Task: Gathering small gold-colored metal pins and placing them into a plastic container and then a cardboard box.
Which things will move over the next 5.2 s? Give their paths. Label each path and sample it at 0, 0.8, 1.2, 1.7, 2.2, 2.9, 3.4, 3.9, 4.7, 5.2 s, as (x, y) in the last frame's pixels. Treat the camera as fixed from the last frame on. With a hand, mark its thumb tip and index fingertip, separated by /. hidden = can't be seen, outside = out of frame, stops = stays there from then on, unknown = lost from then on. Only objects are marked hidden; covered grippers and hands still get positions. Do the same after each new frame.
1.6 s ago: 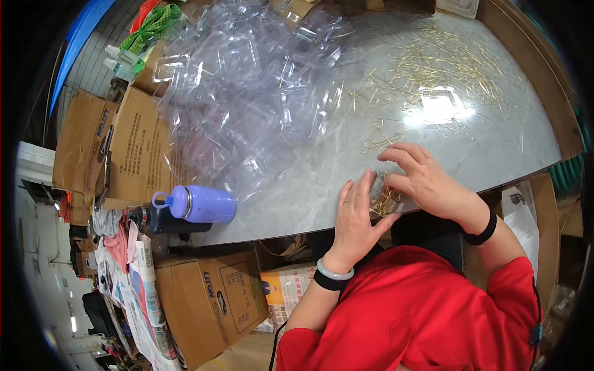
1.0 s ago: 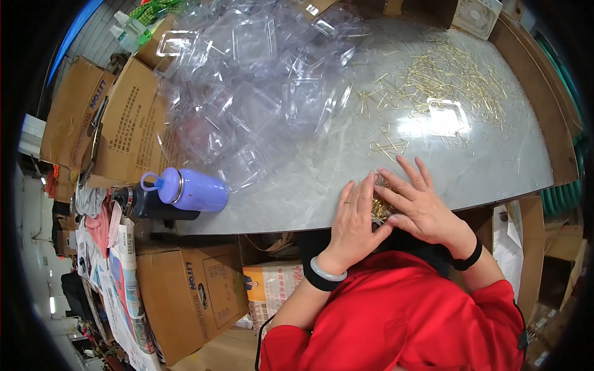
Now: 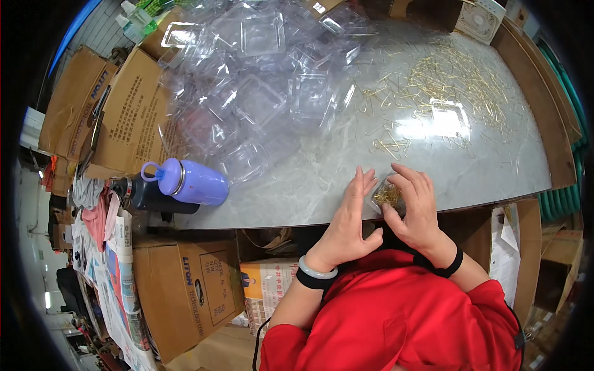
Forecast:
clear plastic container of gold pins: (388, 196) (391, 195) (392, 203) (389, 187) (387, 188) (397, 187) (394, 186) (402, 186) (394, 192) (389, 179)
left hand: (378, 229)/(358, 163) (380, 235)/(360, 169) (377, 232)/(350, 165) (381, 224)/(357, 167) (392, 210)/(368, 166) (382, 195)/(382, 173) (383, 195)/(383, 172) (389, 197)/(387, 173) (398, 207)/(378, 173) (379, 182)/(362, 163)
right hand: (384, 209)/(390, 177) (382, 201)/(392, 178) (383, 216)/(384, 186) (384, 203)/(391, 167) (385, 207)/(390, 167) (403, 204)/(399, 190) (401, 196)/(404, 184) (413, 204)/(415, 199) (399, 199)/(400, 183) (410, 199)/(403, 183)

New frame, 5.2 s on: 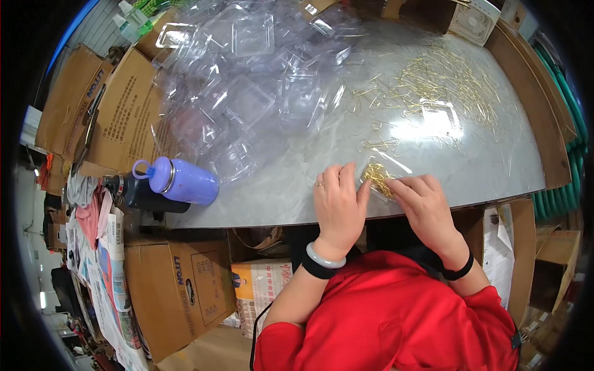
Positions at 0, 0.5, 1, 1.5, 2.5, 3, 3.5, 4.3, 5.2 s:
clear plastic container of gold pins: (377, 179) (374, 184) (376, 188) (372, 194) (362, 187) (372, 181) (321, 159) stops
bunch of gold pins: hidden hidden hidden hidden hidden hidden (374, 165) (388, 176) (388, 176)
left hand: (366, 182)/(350, 163) (374, 197)/(353, 176) (381, 203)/(364, 177) (379, 209)/(366, 183) (359, 204)/(342, 169) (365, 204)/(355, 170) (345, 210)/(344, 190) (373, 198)/(363, 169) unknown
right hand: (398, 199)/(391, 183) (396, 200)/(394, 191) (399, 184)/(398, 174) (383, 197)/(378, 174) (366, 215)/(366, 173) (357, 106)/(369, 85) (375, 190)/(370, 156) (364, 112)/(347, 97) (373, 99)/(374, 94)

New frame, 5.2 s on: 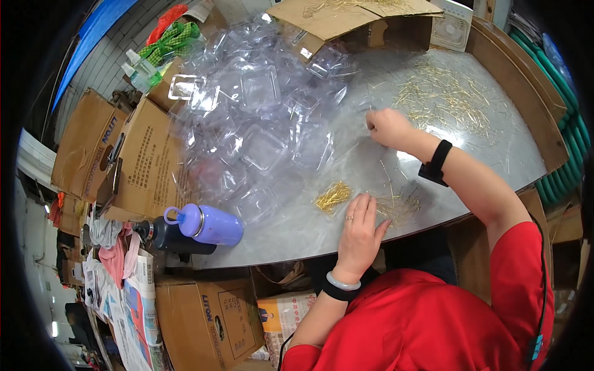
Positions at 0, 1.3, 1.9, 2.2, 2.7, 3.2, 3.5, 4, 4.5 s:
right hand: (373, 130)/(373, 126) (412, 220)/(405, 208) (408, 209)/(399, 192) (404, 184)/(388, 171) (413, 231)/(420, 192) (409, 210)/(403, 189) (415, 210)/(412, 193) (407, 206)/(402, 185) (412, 208)/(403, 200)

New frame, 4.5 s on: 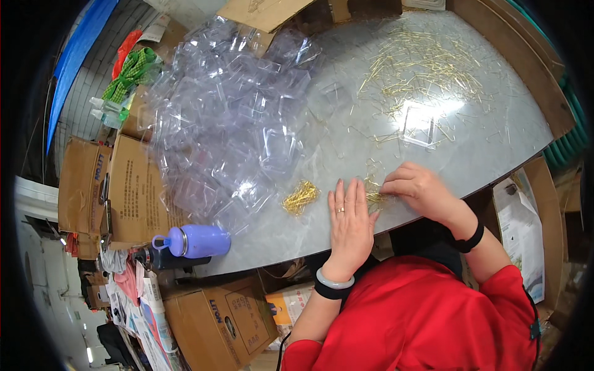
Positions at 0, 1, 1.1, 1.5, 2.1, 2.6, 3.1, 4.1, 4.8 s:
bunch of gold pins: (374, 192) (360, 209) (360, 208) (371, 198) (378, 197) (386, 197) (376, 196) (365, 199) (377, 199)
left hand: (373, 211)/(361, 180) (349, 228)/(341, 210) (347, 224)/(342, 205) (360, 223)/(350, 191) (377, 207)/(367, 184) (378, 208)/(373, 189) (372, 206)/(360, 178) (357, 216)/(353, 188) (373, 213)/(360, 193)
right hand: (397, 196)/(385, 190) (381, 220)/(361, 196) (381, 217)/(362, 199) (385, 200)/(371, 178) (391, 205)/(377, 183) (407, 199)/(396, 169) (392, 210)/(376, 176) (390, 204)/(378, 192) (390, 212)/(386, 191)

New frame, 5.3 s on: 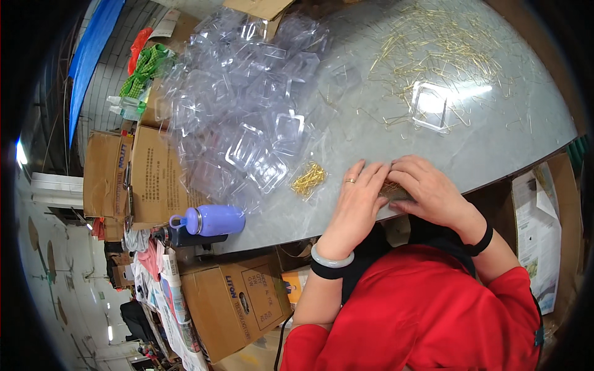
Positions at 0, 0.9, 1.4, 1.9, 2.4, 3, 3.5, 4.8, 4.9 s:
bunch of gold pins: (389, 187) (390, 184) (389, 183) (403, 175) (405, 174) (405, 173) (402, 167) hidden hidden
left hand: (382, 199)/(384, 165) (371, 200)/(365, 175) (377, 200)/(365, 173) (396, 195)/(389, 160) (401, 192)/(394, 165) (401, 188)/(394, 166) (399, 182)/(392, 157) (391, 200)/(388, 164) (391, 201)/(387, 165)
right hand: (397, 207)/(389, 175) (404, 199)/(391, 174) (403, 195)/(392, 174) (426, 184)/(400, 161) (431, 185)/(428, 167) (430, 169)/(413, 147) (413, 172)/(406, 148) (404, 197)/(394, 164) (403, 196)/(391, 165)

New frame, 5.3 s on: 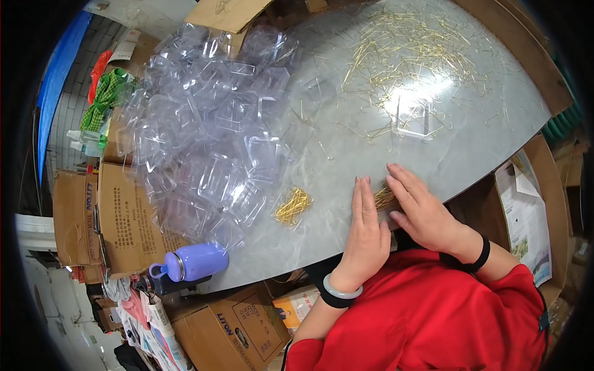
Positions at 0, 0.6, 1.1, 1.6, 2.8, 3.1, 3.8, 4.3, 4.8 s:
clear plastic container of gold pins: (293, 206) (293, 206) (293, 206) (293, 206) (347, 260) (370, 259) (369, 271) (362, 205) (375, 203)
bunch of gold pins: (383, 198) (372, 205) (390, 194) hidden (376, 204) (364, 218) (368, 266) (359, 205) (375, 201)
left hand: (379, 221)/(365, 178) (365, 230)/(352, 205) (383, 216)/(367, 185) (381, 213)/(374, 183) (330, 272)/(332, 278) (362, 270)/(364, 271) (361, 276)/(363, 279) (358, 213)/(336, 193) (376, 218)/(356, 193)
right hand: (395, 212)/(386, 180) (394, 211)/(380, 189) (404, 202)/(396, 171) (394, 209)/(381, 184) (400, 206)/(384, 190) (390, 219)/(373, 205) (390, 259)/(374, 254) (384, 204)/(367, 193) (399, 210)/(388, 184)

